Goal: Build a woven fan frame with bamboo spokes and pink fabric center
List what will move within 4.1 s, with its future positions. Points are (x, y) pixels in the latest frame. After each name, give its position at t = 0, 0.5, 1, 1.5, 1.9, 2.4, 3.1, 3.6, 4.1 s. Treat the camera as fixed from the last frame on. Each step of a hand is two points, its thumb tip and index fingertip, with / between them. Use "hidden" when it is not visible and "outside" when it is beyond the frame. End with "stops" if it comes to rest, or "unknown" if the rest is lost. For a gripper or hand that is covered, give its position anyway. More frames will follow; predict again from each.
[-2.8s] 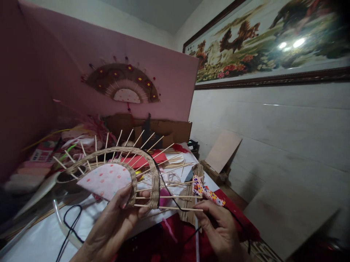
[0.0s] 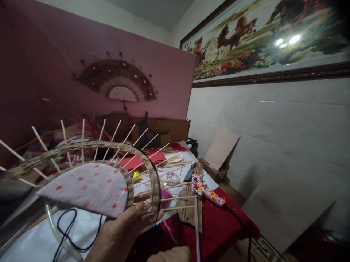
woven fan frame with bamboo spokes and pink center: (93, 173) (93, 173) (90, 172) (96, 173) (108, 173) (105, 175) (101, 172) (96, 171) (103, 170)
black cord: hidden hidden (158, 214) (176, 202) (166, 207) (164, 204) (178, 196) (162, 218) (177, 189)
left hand: (147, 203)/(152, 190) (147, 202)/(152, 190) (144, 201)/(150, 195) (144, 202)/(154, 198) (142, 202)/(158, 199) (143, 205)/(159, 200) (147, 206)/(159, 201) (149, 203)/(163, 193) (150, 207)/(159, 202)

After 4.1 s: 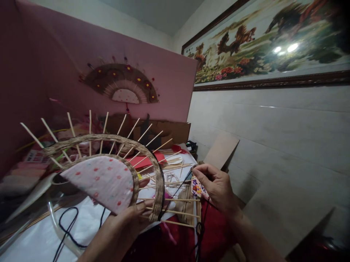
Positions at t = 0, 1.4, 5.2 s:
woven fan frame with bamboo spokes and pink center: (108, 167) (128, 172) hidden
black cord: (178, 189) (180, 190) (165, 188)
left hand: (152, 204)/(161, 200) (153, 220)/(160, 216) unknown
right hand: (195, 170)/(193, 174) (192, 167)/(192, 169) (166, 178)/(170, 191)

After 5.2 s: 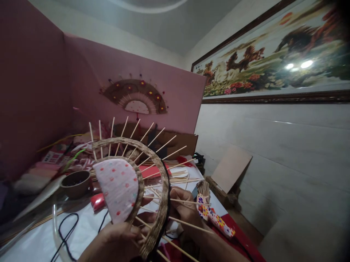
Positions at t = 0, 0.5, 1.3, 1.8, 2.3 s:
woven fan frame with bamboo spokes and pink center: hidden (138, 186) (121, 192) (121, 187) (117, 197)
black cord: (168, 204) (172, 194) (159, 213) (154, 206) (157, 205)
right hand: (169, 193)/(173, 208) (171, 193)/(177, 210) (165, 212)/(162, 220) (166, 200)/(163, 202) (169, 193)/(169, 198)

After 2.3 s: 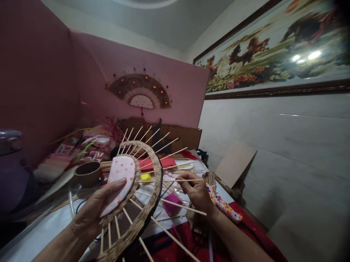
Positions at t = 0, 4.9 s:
black cord: (167, 189) (181, 186)
right hand: (177, 178)/(177, 184) (192, 167)/(191, 168)

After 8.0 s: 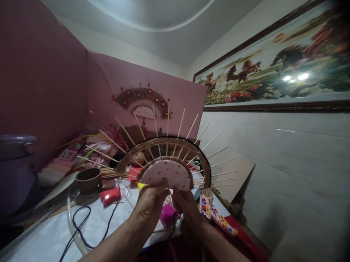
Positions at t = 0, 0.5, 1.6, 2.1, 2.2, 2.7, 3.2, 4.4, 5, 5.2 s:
woven fan frame with bamboo spokes and pink center: (166, 166) (165, 166) (168, 177) (176, 172) (176, 173) (181, 168) (183, 165) (185, 166) (181, 168) (181, 167)
black cord: (117, 194) (115, 197) (130, 186) (144, 172) (145, 170) (141, 167) (141, 166) (146, 170) (150, 175) (150, 175)
left hand: (169, 180)/(165, 177) (168, 182)/(167, 179) (146, 182)/(142, 176) (137, 180)/(136, 179) (137, 182)/(136, 180) (125, 172)/(130, 174) (129, 182)/(130, 179) (123, 173)/(134, 179) (146, 188)/(147, 194) (148, 190)/(150, 192)

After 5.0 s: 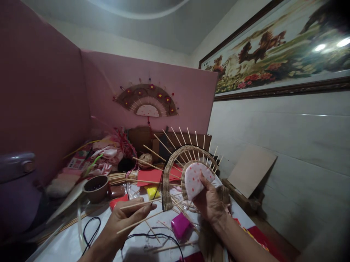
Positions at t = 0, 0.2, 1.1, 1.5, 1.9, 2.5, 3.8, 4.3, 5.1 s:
woven fan frame with bamboo spokes and pink center: (192, 172) (192, 172) (198, 168) (199, 166) (197, 167) (193, 171) (197, 169) (195, 170) (192, 175)
black cord: (157, 188) (157, 188) (149, 180) (154, 183) (156, 189) (156, 201) (154, 194) (152, 201) (144, 198)
left hand: (153, 206)/(155, 211) (155, 207)/(158, 208) (134, 194)/(138, 195) (145, 207)/(148, 202) (150, 212)/(155, 207) (150, 201)/(151, 200) (143, 201)/(147, 198) (149, 213)/(155, 212) (129, 194)/(130, 188)
right hand: (198, 175)/(196, 170) (197, 175)/(195, 171) (202, 171)/(202, 167) (201, 173)/(201, 170) (200, 174)/(199, 173) (197, 176)/(197, 172) (199, 174)/(200, 171) (193, 179)/(197, 178) (196, 176)/(195, 173)

